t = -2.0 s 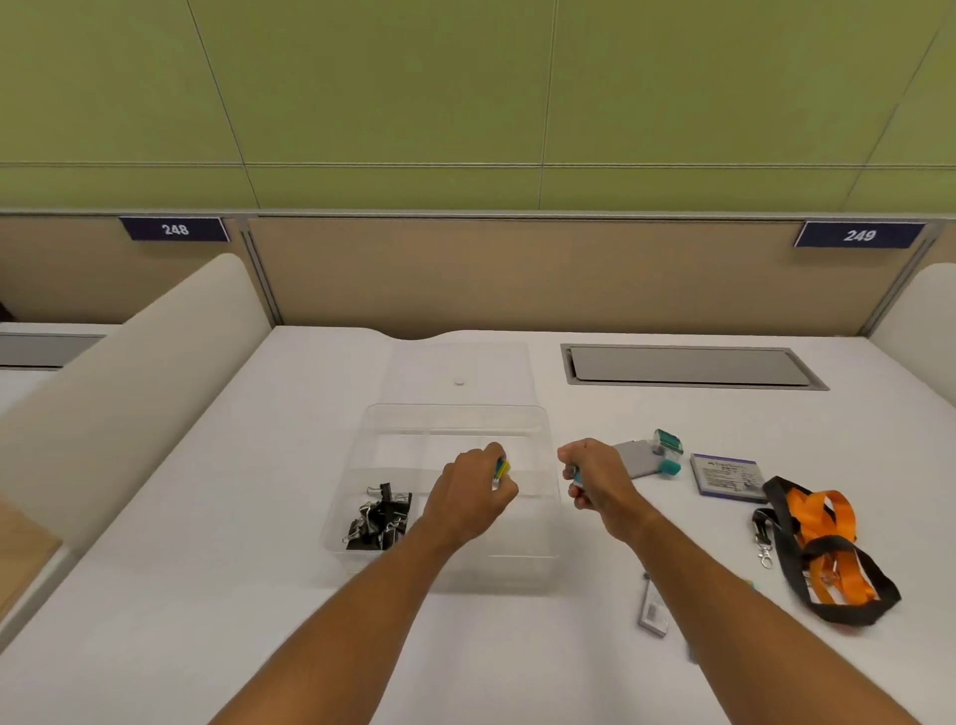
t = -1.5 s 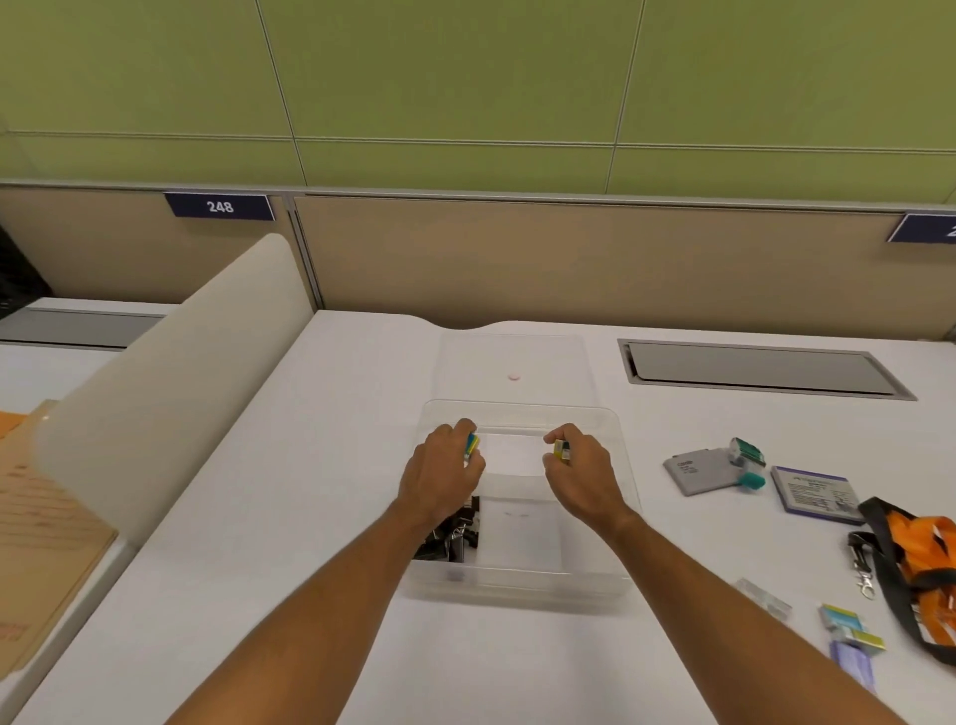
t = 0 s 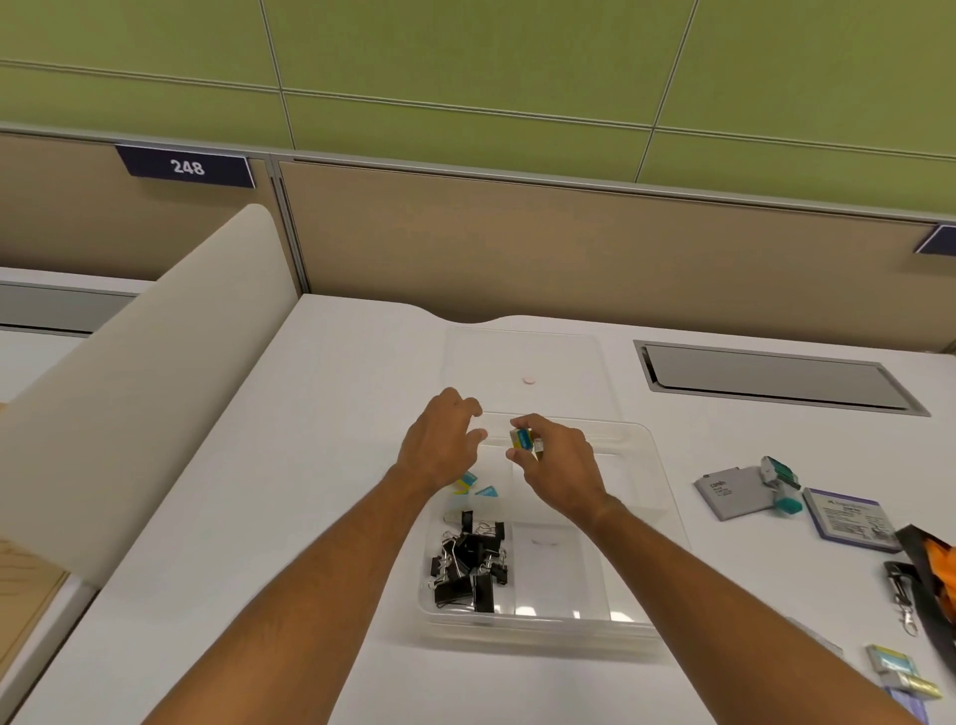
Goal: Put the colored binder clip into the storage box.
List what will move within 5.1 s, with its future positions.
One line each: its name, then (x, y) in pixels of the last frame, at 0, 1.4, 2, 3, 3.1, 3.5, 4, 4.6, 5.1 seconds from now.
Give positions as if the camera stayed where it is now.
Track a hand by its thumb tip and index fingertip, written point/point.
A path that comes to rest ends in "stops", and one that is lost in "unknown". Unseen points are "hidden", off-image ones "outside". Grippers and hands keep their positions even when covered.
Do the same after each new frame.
yellow and blue binder clips: (526, 441) (491, 478) stops
yellow and blue binder clip: (890, 659) (890, 659) (890, 659) (890, 659) (890, 659) (890, 659) (890, 659) (873, 631) (860, 609)
yellow and blue binder clip: (913, 685) (913, 685) (913, 685) hidden hidden hidden outside outside outside
left hand: (482, 426)/(475, 406) (444, 430)/(427, 403) (523, 480)/(500, 412) (804, 627)/(768, 533) (823, 638)/(787, 542) (865, 660)/(827, 565) (871, 665)/(825, 584) (877, 687)/(897, 646) (868, 621)/(865, 589)
right hand: (507, 447)/(515, 422) (495, 456)/(473, 410) (547, 495)/(572, 432) (827, 630)/(865, 565) (845, 640)/(881, 578) (880, 662)/(898, 614) (928, 660)/(913, 640) outside (910, 644)/(896, 602)

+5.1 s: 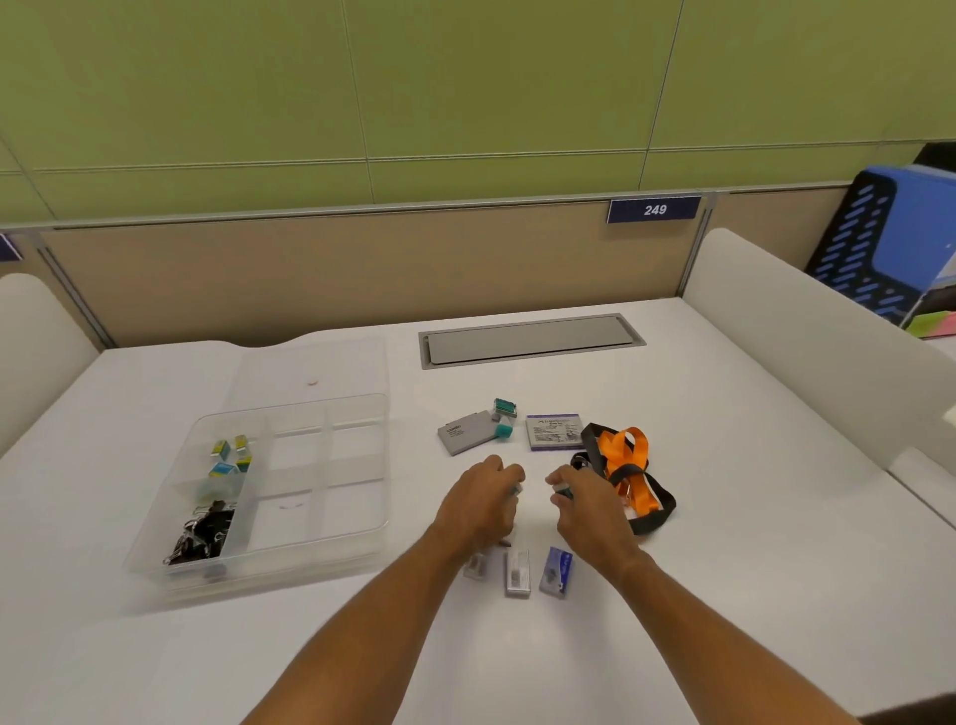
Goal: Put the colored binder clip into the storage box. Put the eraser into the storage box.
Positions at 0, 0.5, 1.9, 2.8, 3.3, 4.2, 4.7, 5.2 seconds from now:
yellow and blue binder clip: (517, 487) (365, 458) (238, 443) stops
yellow and blue binder clip: (565, 490) (420, 452) (251, 435) (250, 442) stops
white erasers in barcode sleeves: (478, 564) (478, 564) (478, 564) (478, 564) (478, 564) (478, 564) (478, 564) (491, 532)
white eraser with barcode: (517, 573) (517, 573) (517, 573) (517, 573) hidden hidden (534, 522) hidden
left hand: (515, 492)/(519, 471) (356, 462)/(366, 443) (197, 434)/(207, 412) (234, 471)/(221, 415) (337, 496)/(326, 431) (482, 555)/(465, 488) (502, 561)/(476, 507) (483, 549)/(473, 532)
right hand: (551, 503)/(543, 476) (423, 461)/(413, 439) (239, 436)/(234, 419) (260, 470)/(293, 419) (365, 490)/(404, 436) (492, 559)/(516, 520) (512, 526)/(527, 509) (565, 515)/(567, 528)

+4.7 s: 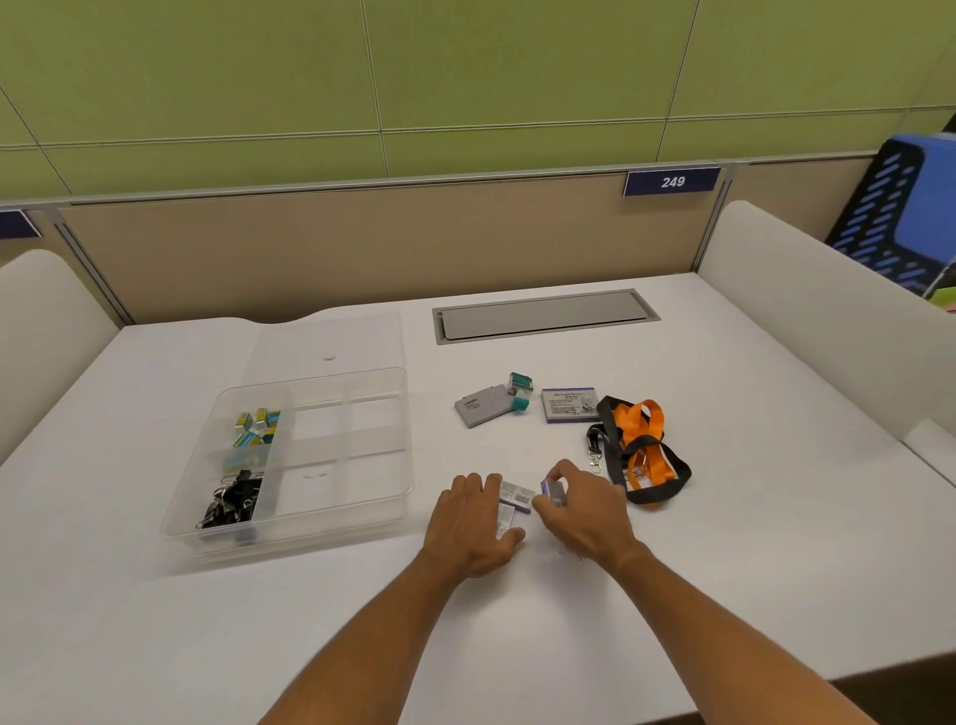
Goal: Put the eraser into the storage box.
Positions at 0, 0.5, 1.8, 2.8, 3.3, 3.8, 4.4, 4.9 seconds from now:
white erasers in barcode sleeves: (511, 504) (511, 500) (513, 488) (338, 417) (303, 401) (330, 396) (303, 427) (303, 427)
erasers in blue sleeves: (573, 532) (573, 532) (575, 490) (395, 430) (357, 428) (379, 408) (368, 404) (319, 403)
left hand: (523, 527)/(496, 476) (505, 516)/(494, 500) (519, 481)/(507, 480) (342, 420)/(341, 413) (310, 403)/(304, 393) (342, 412)/(325, 399) (333, 415)/(325, 392) (269, 394)/(256, 366)
right hand: (533, 493)/(547, 478) (584, 483)/(586, 496) (552, 496)/(571, 479) (379, 431)/(386, 427) (339, 427)/(347, 419) (360, 407)/(369, 397) (347, 403)/(360, 389) (297, 403)/(314, 385)

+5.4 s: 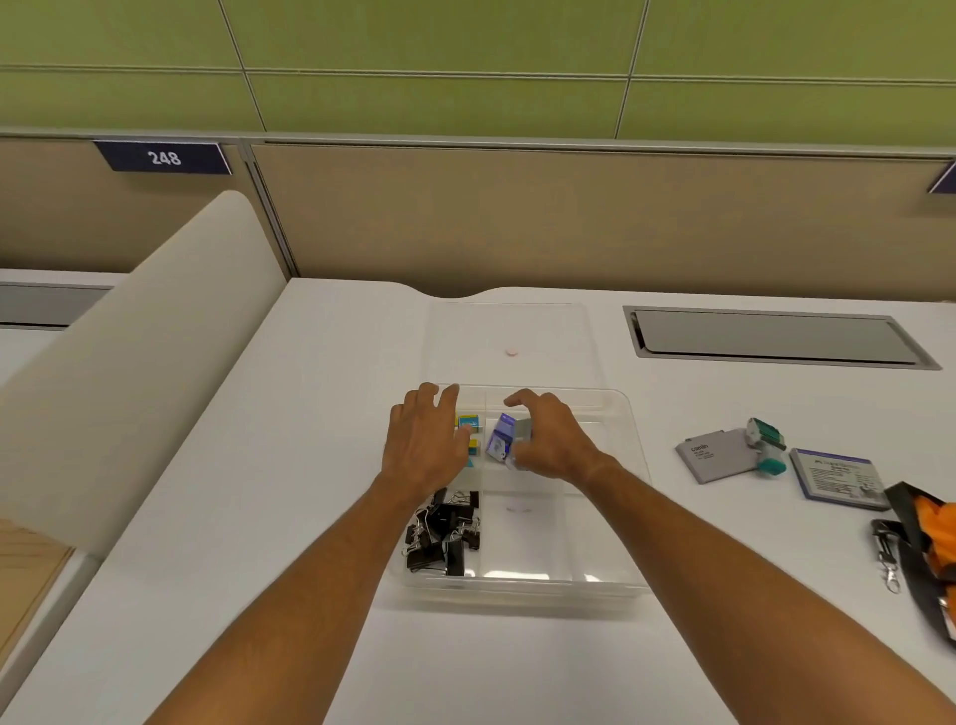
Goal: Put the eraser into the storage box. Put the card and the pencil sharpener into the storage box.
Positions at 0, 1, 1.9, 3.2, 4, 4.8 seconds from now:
plain gray card: (717, 454) (717, 454) (717, 454) (727, 442) (552, 407) (516, 409)
printed card with purple edge: (839, 478) (839, 478) (839, 478) (834, 445) (650, 395) (583, 447)
left hand: (466, 423)/(450, 383) (662, 494)/(642, 422) (736, 478)/(712, 418) (710, 439)/(704, 436) (535, 403)/(531, 402) (502, 408)/(499, 404)
right hand: (515, 452)/(508, 405) (725, 507)/(768, 461) (812, 499)/(832, 438) (838, 453)/(833, 427) (654, 385)/(668, 359) (598, 427)/(595, 423)

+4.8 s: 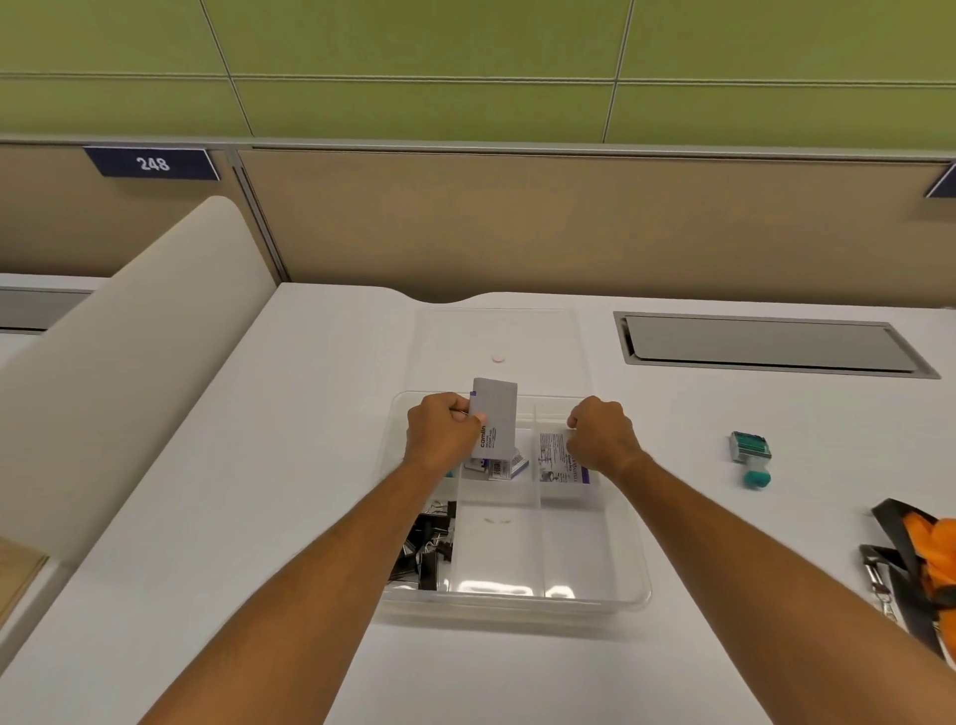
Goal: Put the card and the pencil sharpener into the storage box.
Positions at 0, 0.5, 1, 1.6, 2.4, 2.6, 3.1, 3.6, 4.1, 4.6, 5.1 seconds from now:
plain gray card: (493, 419) (549, 422) (562, 448) (561, 459) stops
teal pencil sharpener: (751, 457) (751, 457) (751, 457) (751, 457) (751, 457) (751, 457) (739, 436) (694, 442) (587, 483) (565, 532) (569, 549)
left hand: (480, 417)/(477, 413) (532, 417)/(524, 411) (523, 437)/(510, 377) (556, 451)/(533, 378) (665, 488)/(630, 401) (670, 483)/(634, 401) (665, 472)/(628, 393) (613, 488)/(579, 400) (537, 509)/(502, 422) (517, 522)/(484, 436) (543, 534)/(511, 442)
right hand: (581, 437)/(578, 432) (563, 392)/(562, 384) (574, 417)/(572, 410) (592, 431)/(606, 395) (717, 462)/(756, 450) (719, 450)/(759, 450) (736, 449)/(751, 446) (678, 459)/(704, 450) (558, 495)/(592, 480) (554, 546)/(583, 523) (563, 524)/(598, 487)

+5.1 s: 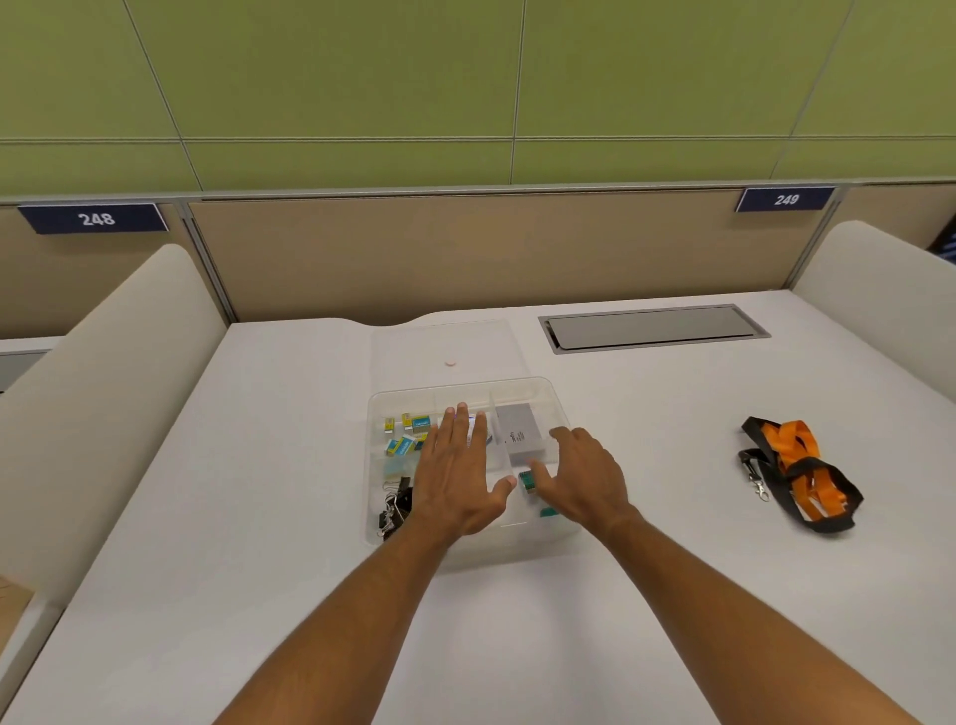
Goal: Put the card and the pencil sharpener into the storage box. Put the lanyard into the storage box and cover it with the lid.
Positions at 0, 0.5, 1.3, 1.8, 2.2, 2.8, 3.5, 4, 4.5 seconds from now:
black lanyard: (790, 472) (790, 472) (790, 472) (791, 467) (786, 465) (758, 456) (807, 374) (833, 408) (808, 409)
orange lanyard: (804, 465) (804, 465) (804, 465) (804, 465) (783, 452) (747, 441) (771, 480) (771, 480) (787, 495)
left hand: (517, 470)/(480, 407) (624, 498)/(592, 426) (725, 492)/(686, 427) (710, 475)/(672, 416) (717, 474)/(680, 413) (721, 478)/(687, 414) (747, 492)/(710, 426) (787, 506)/(778, 450) (785, 501)/(751, 493)
right hand: (530, 463)/(551, 432) (652, 497)/(691, 454) (749, 468)/(775, 464) (762, 461)/(760, 464) (767, 474)/(755, 456) (769, 467)/(770, 460) (821, 351)/(819, 348) (844, 386)/(842, 383) (818, 390)/(817, 389)

